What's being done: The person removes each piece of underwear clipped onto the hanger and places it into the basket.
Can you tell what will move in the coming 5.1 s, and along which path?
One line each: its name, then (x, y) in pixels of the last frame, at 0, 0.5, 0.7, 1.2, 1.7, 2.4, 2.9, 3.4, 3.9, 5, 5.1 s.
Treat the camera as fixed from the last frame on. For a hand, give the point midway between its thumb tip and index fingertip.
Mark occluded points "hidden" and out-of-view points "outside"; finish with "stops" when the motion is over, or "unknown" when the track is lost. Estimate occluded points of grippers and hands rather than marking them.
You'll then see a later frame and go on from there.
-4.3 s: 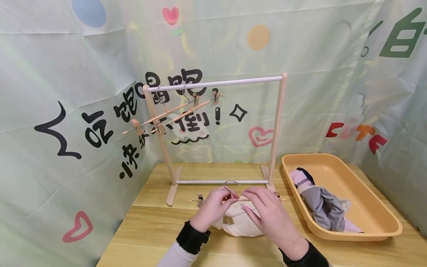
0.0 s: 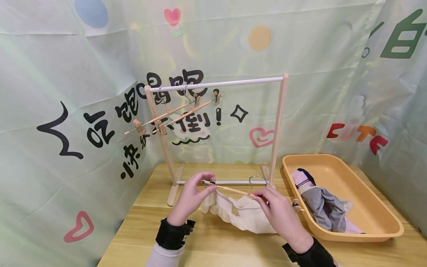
cream underwear: (240, 214) (239, 214) (239, 214) (239, 216) (238, 216) (237, 216) (237, 216) (236, 223) stops

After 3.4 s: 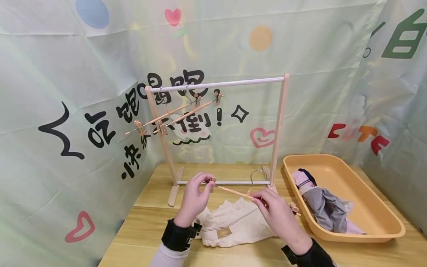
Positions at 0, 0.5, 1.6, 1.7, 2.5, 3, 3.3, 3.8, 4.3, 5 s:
wooden clip hanger: (248, 196) (249, 196) (249, 195) (249, 195) (249, 194) (250, 194) (251, 193) (249, 188) (247, 183) (237, 170)
left hand: (219, 182) (219, 182) (219, 180) (219, 180) (220, 180) (221, 182) (220, 183) (219, 180) (216, 178) (206, 173)
right hand: (256, 200) (257, 200) (257, 200) (257, 199) (258, 199) (258, 198) (258, 198) (260, 193) (262, 191) (253, 200)

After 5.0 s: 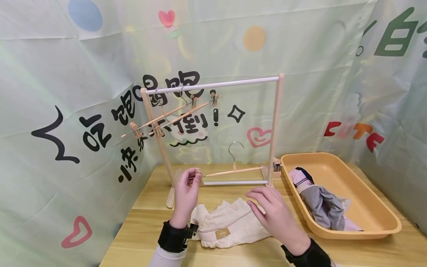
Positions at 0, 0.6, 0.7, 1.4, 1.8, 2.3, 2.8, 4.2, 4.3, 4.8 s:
wooden clip hanger: (234, 171) (230, 168) (229, 166) (224, 162) (223, 162) stops
left hand: (203, 174) (200, 172) (199, 171) (195, 171) (194, 170) stops
right hand: (250, 200) (245, 205) (245, 205) (241, 215) (241, 219) (239, 222) (233, 229) (225, 233) stops

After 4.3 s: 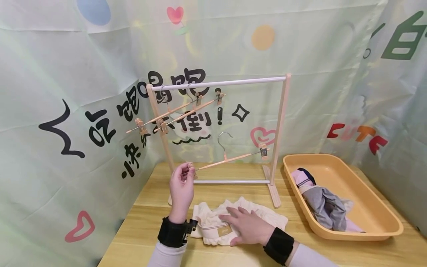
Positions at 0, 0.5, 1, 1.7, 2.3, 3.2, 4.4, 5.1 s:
cream underwear: (236, 222) (234, 223) (232, 224) (230, 222) (244, 205) (296, 183) (327, 188) (331, 193)
right hand: (228, 232) (230, 230) (234, 228) (236, 220) (252, 202) (298, 174) (336, 171) (342, 179)

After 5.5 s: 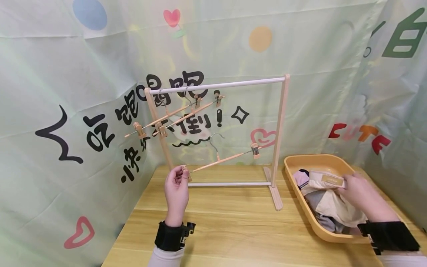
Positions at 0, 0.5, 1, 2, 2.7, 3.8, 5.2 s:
cream underwear: (333, 199) (330, 202) (328, 207) (336, 210) stops
right hand: (346, 186) (343, 200) (341, 211) (342, 200) (326, 175) (291, 180) (266, 195)

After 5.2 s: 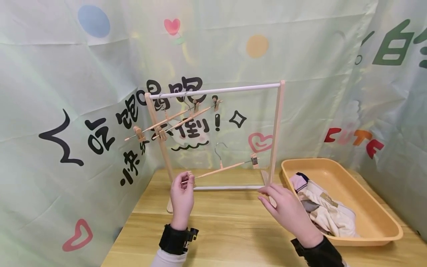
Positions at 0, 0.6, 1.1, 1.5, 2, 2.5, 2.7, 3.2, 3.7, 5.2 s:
wooden clip hanger: (222, 169) (217, 160) (213, 144) (210, 132) (208, 118) (206, 114) (206, 113) (206, 112) (206, 113) (208, 117)
left hand: (195, 176) (191, 166) (187, 150) (183, 140) (181, 127) (180, 121) (181, 119) (181, 117) (182, 117) (187, 122)
right hand: (262, 197) (261, 199) (261, 199) (260, 199) (259, 201) stops

